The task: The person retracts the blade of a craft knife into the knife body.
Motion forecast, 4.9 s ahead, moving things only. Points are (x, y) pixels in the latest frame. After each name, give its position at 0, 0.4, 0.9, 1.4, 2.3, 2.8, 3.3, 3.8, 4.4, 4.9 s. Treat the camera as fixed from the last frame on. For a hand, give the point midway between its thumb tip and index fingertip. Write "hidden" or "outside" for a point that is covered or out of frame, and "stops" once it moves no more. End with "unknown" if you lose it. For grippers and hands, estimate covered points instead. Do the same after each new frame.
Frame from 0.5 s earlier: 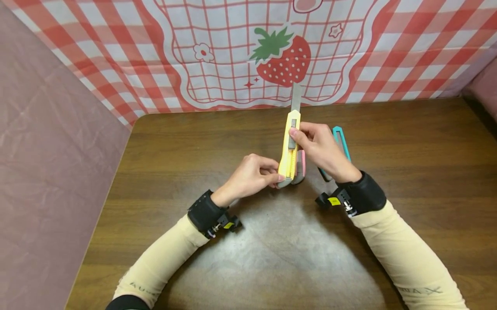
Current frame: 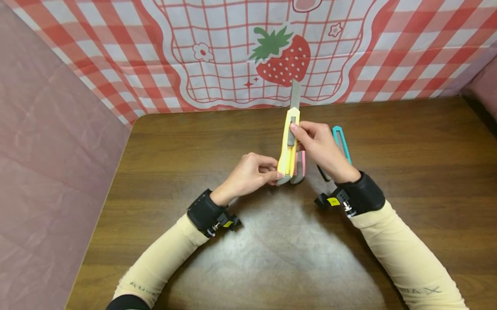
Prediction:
yellow craft knife: (289, 145) (290, 145) (288, 145) (286, 143) (286, 144) (286, 141) (286, 142) (285, 139) (283, 138) (283, 136)
left hand: (288, 174) (288, 173) (286, 173) (286, 170) (286, 171) (285, 169) (286, 169) (285, 168) (284, 165) (283, 163)
right hand: (293, 132) (293, 134) (290, 137) (290, 134) (288, 138) (288, 140) (287, 140) stops

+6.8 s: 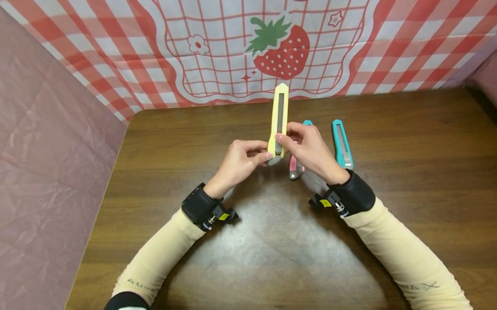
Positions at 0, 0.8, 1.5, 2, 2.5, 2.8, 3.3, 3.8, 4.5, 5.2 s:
yellow craft knife: (279, 124) (279, 123) (278, 126) (277, 125) (276, 124) (276, 124) (275, 138) (274, 145) (274, 150) (273, 152)
pink craft knife: (294, 157) (294, 157) (294, 157) (294, 157) (294, 157) (294, 157) (294, 157) (294, 157) (294, 157) (297, 143)
right hand: (280, 136) (281, 140) (280, 142) (279, 141) (279, 139) (278, 137) (281, 141) (280, 149) (279, 154) (280, 158)

